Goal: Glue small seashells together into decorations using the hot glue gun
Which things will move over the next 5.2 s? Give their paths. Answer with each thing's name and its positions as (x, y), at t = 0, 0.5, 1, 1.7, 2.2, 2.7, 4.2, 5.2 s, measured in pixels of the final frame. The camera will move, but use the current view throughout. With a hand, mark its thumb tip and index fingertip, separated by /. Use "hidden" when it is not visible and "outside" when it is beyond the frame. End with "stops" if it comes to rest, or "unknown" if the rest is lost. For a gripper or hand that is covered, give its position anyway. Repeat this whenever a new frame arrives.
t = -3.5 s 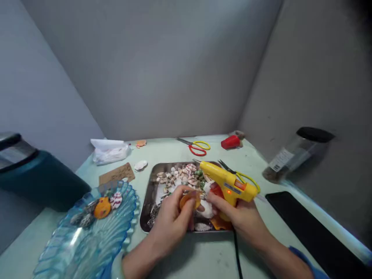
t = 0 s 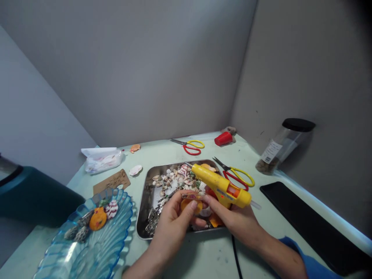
orange scallop shell with metal clip: (192, 204) (193, 206) (196, 208) (200, 214) (203, 217) (206, 219) stops
left hand: (201, 200)/(199, 196) (202, 202)/(199, 197) (201, 205)/(201, 198) (201, 208)/(201, 203) (203, 210)/(202, 204) (208, 211)/(205, 206) (204, 213)/(204, 207) (205, 216)/(205, 210)

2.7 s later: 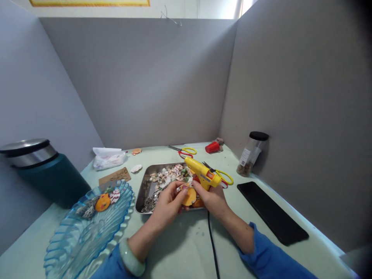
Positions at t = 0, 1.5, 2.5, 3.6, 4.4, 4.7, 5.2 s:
yellow hot glue gun: (203, 174) (202, 174) (204, 173) (205, 172) (197, 167) stops
orange scallop shell with metal clip: (189, 196) (189, 196) (189, 197) (187, 195) (184, 189) (184, 187) (181, 182)
left hand: (189, 188)/(189, 189) (187, 190)/(188, 189) (187, 192)/(189, 191) (186, 187)/(186, 186) (186, 179)/(186, 182) (185, 177)/(185, 179) (183, 177)/(184, 178)
right hand: (192, 180)/(193, 175) (192, 180)/(193, 179) (192, 179)/(193, 177) (193, 179)/(194, 181) (187, 175)/(191, 181) stops

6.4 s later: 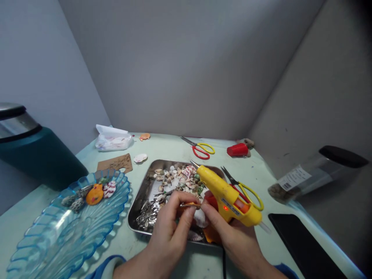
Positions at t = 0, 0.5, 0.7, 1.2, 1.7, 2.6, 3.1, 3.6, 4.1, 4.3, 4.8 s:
orange scallop shell with metal clip: (189, 206) (189, 207) (188, 207) (188, 208) (187, 208) (191, 207) (192, 213) (196, 215) (199, 215) (195, 209) (201, 216)
left hand: (194, 207)/(198, 206) (195, 208)/(198, 204) (195, 208)/(198, 207) (194, 208)/(196, 210) (193, 206)/(195, 208) (204, 202)/(201, 203) (199, 203)/(198, 211) (198, 198)/(199, 201) (200, 201)/(196, 205) (196, 194)/(191, 196) (202, 201)/(198, 208)
right hand: (203, 203)/(204, 197) (202, 205)/(203, 198) (201, 205)/(201, 198) (200, 207)/(201, 198) (200, 207)/(201, 201) (204, 199)/(206, 201) (202, 204)/(203, 206) (207, 197)/(214, 212) (208, 196)/(210, 194) (203, 199)/(207, 196) (205, 198)/(208, 193)

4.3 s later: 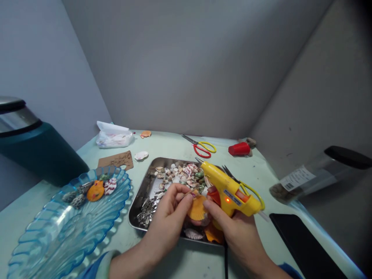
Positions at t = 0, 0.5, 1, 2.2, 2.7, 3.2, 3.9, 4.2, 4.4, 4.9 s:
yellow hot glue gun: (230, 191) (233, 192) (233, 193) (236, 196) (233, 189) (228, 192) (212, 196) stops
orange scallop shell with metal clip: (197, 208) (203, 214) (203, 214) (204, 214) (201, 207) (185, 194) (175, 183) (175, 183) (175, 184) (177, 186)
left hand: (198, 193)/(192, 195) (204, 199)/(199, 206) (202, 196)/(201, 205) (204, 198)/(202, 210) (203, 199)/(199, 195) (187, 185)/(187, 182) (173, 180)/(176, 175) (175, 181)/(177, 176) (176, 180)/(178, 176) (176, 179)/(179, 185)
right hand: (205, 197)/(208, 194) (207, 197)/(210, 191) (208, 198)/(211, 192) (209, 198)/(212, 191) (209, 194)/(210, 188) (206, 198)/(207, 193) (199, 203)/(194, 194) (199, 202)/(195, 194) (198, 204)/(195, 191) (198, 204)/(195, 199)

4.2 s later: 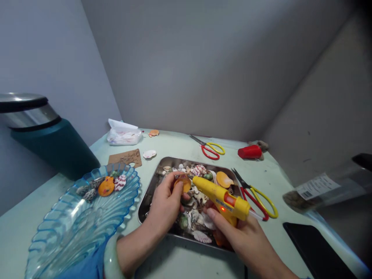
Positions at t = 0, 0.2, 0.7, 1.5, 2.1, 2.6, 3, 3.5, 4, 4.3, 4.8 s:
yellow hot glue gun: (223, 201) (223, 201) (223, 201) (222, 203) (222, 205) (225, 204) (226, 203) (227, 207) (227, 203) (225, 203) (227, 206)
left hand: (185, 181)/(186, 176) (185, 180)/(187, 177) (186, 180)/(188, 185) (188, 179)/(188, 188) (187, 178)/(187, 185) (188, 177)/(187, 186) (188, 177)/(188, 185) (187, 176)/(187, 186) (187, 176)/(187, 186) (187, 177)/(187, 186) (187, 176)/(189, 184)
right hand: (210, 205)/(205, 197) (208, 207)/(205, 193) (209, 206)/(205, 201) (208, 211)/(204, 199) (207, 212)/(204, 204) (209, 211)/(205, 204) (210, 212)/(205, 202) (211, 216)/(207, 205) (211, 212)/(207, 203) (210, 211)/(206, 206) (211, 214)/(206, 209)

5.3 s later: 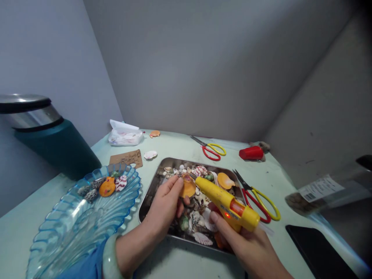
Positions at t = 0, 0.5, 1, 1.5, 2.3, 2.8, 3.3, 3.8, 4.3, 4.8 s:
left hand: (186, 177)/(189, 182) (187, 179)/(189, 186) (185, 177)/(189, 186) (189, 183)/(191, 179) (189, 183)/(187, 172) (189, 182)/(190, 181) (191, 183)/(189, 182) stops
right hand: (213, 211)/(207, 203) (210, 218)/(206, 216) (211, 214)/(207, 213) (212, 213)/(209, 215) (212, 212)/(209, 211) (214, 214)/(210, 214) (212, 214)/(211, 221) (211, 215)/(209, 217) stops

